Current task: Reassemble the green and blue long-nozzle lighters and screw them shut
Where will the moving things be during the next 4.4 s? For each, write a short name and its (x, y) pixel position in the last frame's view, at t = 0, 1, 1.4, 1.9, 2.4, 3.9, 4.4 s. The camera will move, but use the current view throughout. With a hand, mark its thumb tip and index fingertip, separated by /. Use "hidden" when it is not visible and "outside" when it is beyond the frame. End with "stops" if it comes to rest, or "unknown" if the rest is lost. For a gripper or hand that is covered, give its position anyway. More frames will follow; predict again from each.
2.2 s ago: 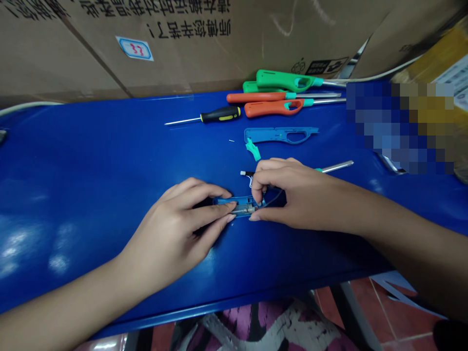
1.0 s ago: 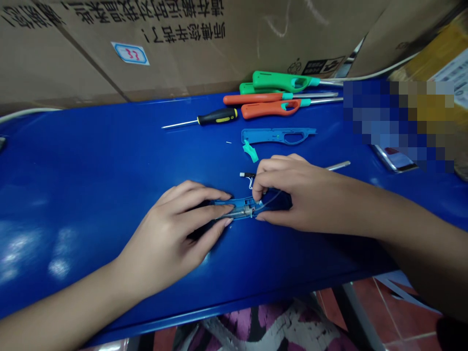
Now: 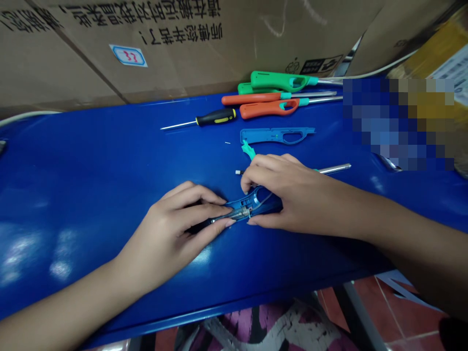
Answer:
metal lighter nozzle with teal collar: (333, 169) (327, 162) (328, 162) (328, 164) stops
left hand: (228, 223)/(237, 214) (227, 222)/(236, 215) (226, 219)/(232, 206) (225, 220)/(233, 212) (223, 224)/(231, 216) (226, 220)/(235, 208) (225, 215)/(236, 204)
right hand: (251, 218)/(247, 200) (251, 219)/(252, 205) (251, 222)/(250, 202) (257, 206)/(255, 211) (261, 213)/(250, 213) (256, 210)/(254, 217) (253, 205)/(255, 212)

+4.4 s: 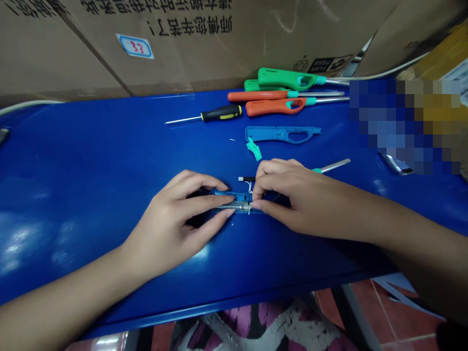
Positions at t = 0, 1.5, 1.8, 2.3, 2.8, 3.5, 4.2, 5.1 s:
metal lighter nozzle with teal collar: (333, 166) (340, 171) (340, 171) (346, 173) (350, 171) (343, 171) (344, 171) (347, 170)
left hand: (228, 211)/(239, 200) (234, 215)/(236, 203) (233, 214)/(236, 203) (228, 212)/(237, 202) (230, 214)/(236, 204) (234, 211)/(237, 206) (233, 218)/(239, 216) (226, 211)/(229, 204)
right hand: (256, 202)/(258, 210) (261, 201)/(263, 209) (261, 200)/(263, 209) (259, 194)/(261, 200) (263, 198)/(260, 201) (257, 208)/(258, 205) (263, 208)/(268, 215) (259, 204)/(258, 207)

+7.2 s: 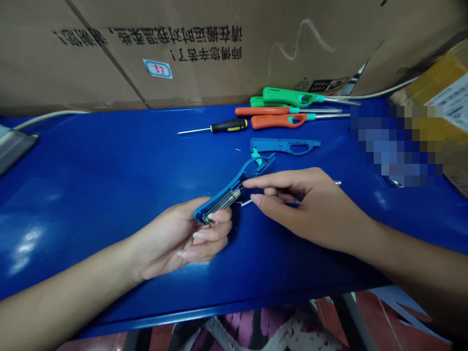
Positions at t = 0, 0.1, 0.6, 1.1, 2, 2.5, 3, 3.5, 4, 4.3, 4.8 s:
blue lighter casing half with fuel tank: (229, 192) (229, 192) (229, 190) (231, 191) (230, 187) (230, 186) (231, 190) (232, 192) (233, 194) (233, 194) (243, 188)
left hand: (225, 213)/(213, 222) (225, 213)/(212, 221) (225, 217)/(208, 218) (226, 214)/(212, 223) (224, 210)/(206, 218) (226, 210)/(207, 219) (227, 216)/(208, 222) (228, 219)/(209, 222) (226, 221)/(209, 224) (225, 220)/(208, 224) (221, 199)/(210, 219)
right hand: (257, 197)/(241, 190) (254, 199)/(239, 190) (259, 186)/(239, 187) (263, 181)/(255, 202) (266, 184)/(246, 178) (256, 194)/(243, 190) (254, 189)/(243, 190) (251, 196)/(246, 194) (250, 196)/(247, 192) (250, 195)/(247, 193) (284, 157)/(277, 156)

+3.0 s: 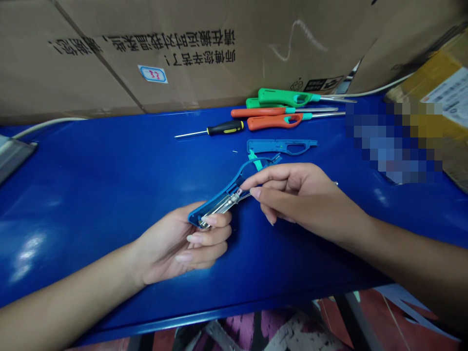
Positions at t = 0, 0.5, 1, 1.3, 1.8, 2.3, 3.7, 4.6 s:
blue lighter casing half with fuel tank: (228, 193) (229, 195) (230, 197) (230, 197) (239, 190) (247, 219) (249, 223) (251, 222)
teal plastic trigger: (254, 159) (254, 159) (254, 159) (254, 159) (254, 159) (254, 159) (253, 161) (237, 207)
left hand: (224, 219)/(206, 225) (226, 222)/(207, 226) (224, 224)/(206, 228) (223, 223)/(206, 228) (218, 202)/(208, 223) (228, 236)/(237, 220) (234, 230)/(242, 218) (234, 203)/(240, 195)
right hand: (250, 191)/(240, 193) (247, 199)/(243, 197) (247, 199)/(244, 195) (247, 198)/(244, 195) (278, 160)/(271, 158) (262, 231)/(255, 215) (260, 171)/(259, 158) (243, 212)/(241, 203)

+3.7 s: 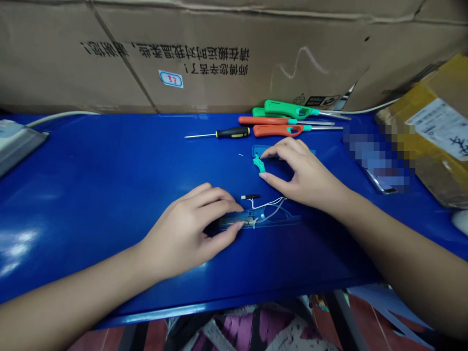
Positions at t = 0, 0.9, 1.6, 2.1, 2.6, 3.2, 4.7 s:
blue lighter casing half with fuel tank: (252, 220) (254, 220) (254, 220) (254, 220) (254, 220) (256, 219) (255, 206)
teal plastic trigger: (259, 164) (245, 202) (257, 191) (273, 186) (276, 181) (279, 176) (283, 177)
metal lighter nozzle with teal collar: (330, 186) (330, 186) (330, 186) (330, 186) (330, 186) (330, 186) (295, 207)
left hand: (239, 225)/(247, 214) (242, 200)/(246, 193) (253, 178)/(250, 180) (249, 198)/(250, 195) (247, 199)/(253, 197) (244, 204)/(256, 195) (251, 215)/(254, 193)
right hand: (263, 174)/(263, 162) (249, 208)/(248, 200) (260, 201)/(251, 192) (274, 193)/(270, 188) (278, 189)/(276, 188) (283, 181)/(277, 175) (304, 203)/(302, 216)

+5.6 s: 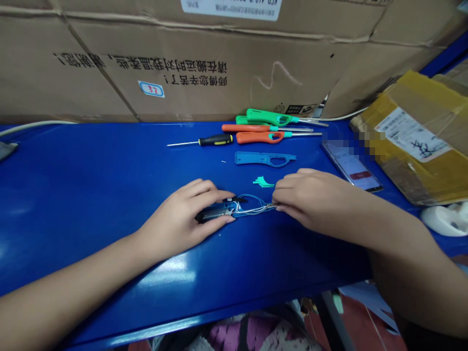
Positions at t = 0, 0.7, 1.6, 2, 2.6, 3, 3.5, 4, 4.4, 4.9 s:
blue lighter casing half with fuel tank: (234, 209) (237, 209) (233, 218) (230, 225) stops
teal plastic trigger: (263, 182) (260, 181) (246, 207) (241, 209) (245, 211) (245, 213) (243, 215) (244, 218) (246, 221) (248, 221)
black piezo igniter with white wires: (236, 199) (235, 201) (236, 204) (234, 205) (238, 204) (238, 205) (234, 209) (234, 211) (236, 214) (237, 214)
left hand: (231, 217)/(236, 197) (237, 207)/(237, 200) (235, 210)/(240, 203) (232, 208)/(239, 199) (232, 211)/(241, 203) (232, 211)/(243, 206) (232, 218)/(240, 207) (232, 232)/(239, 209) stops
right hand: (283, 205)/(281, 211) (263, 188)/(270, 187) (256, 214)/(261, 215) (247, 212)/(252, 217) (241, 209)/(242, 210) (242, 212)/(244, 212) (239, 212)/(239, 211) (241, 211)/(241, 213) (241, 214)/(243, 220) (243, 215)/(245, 220)

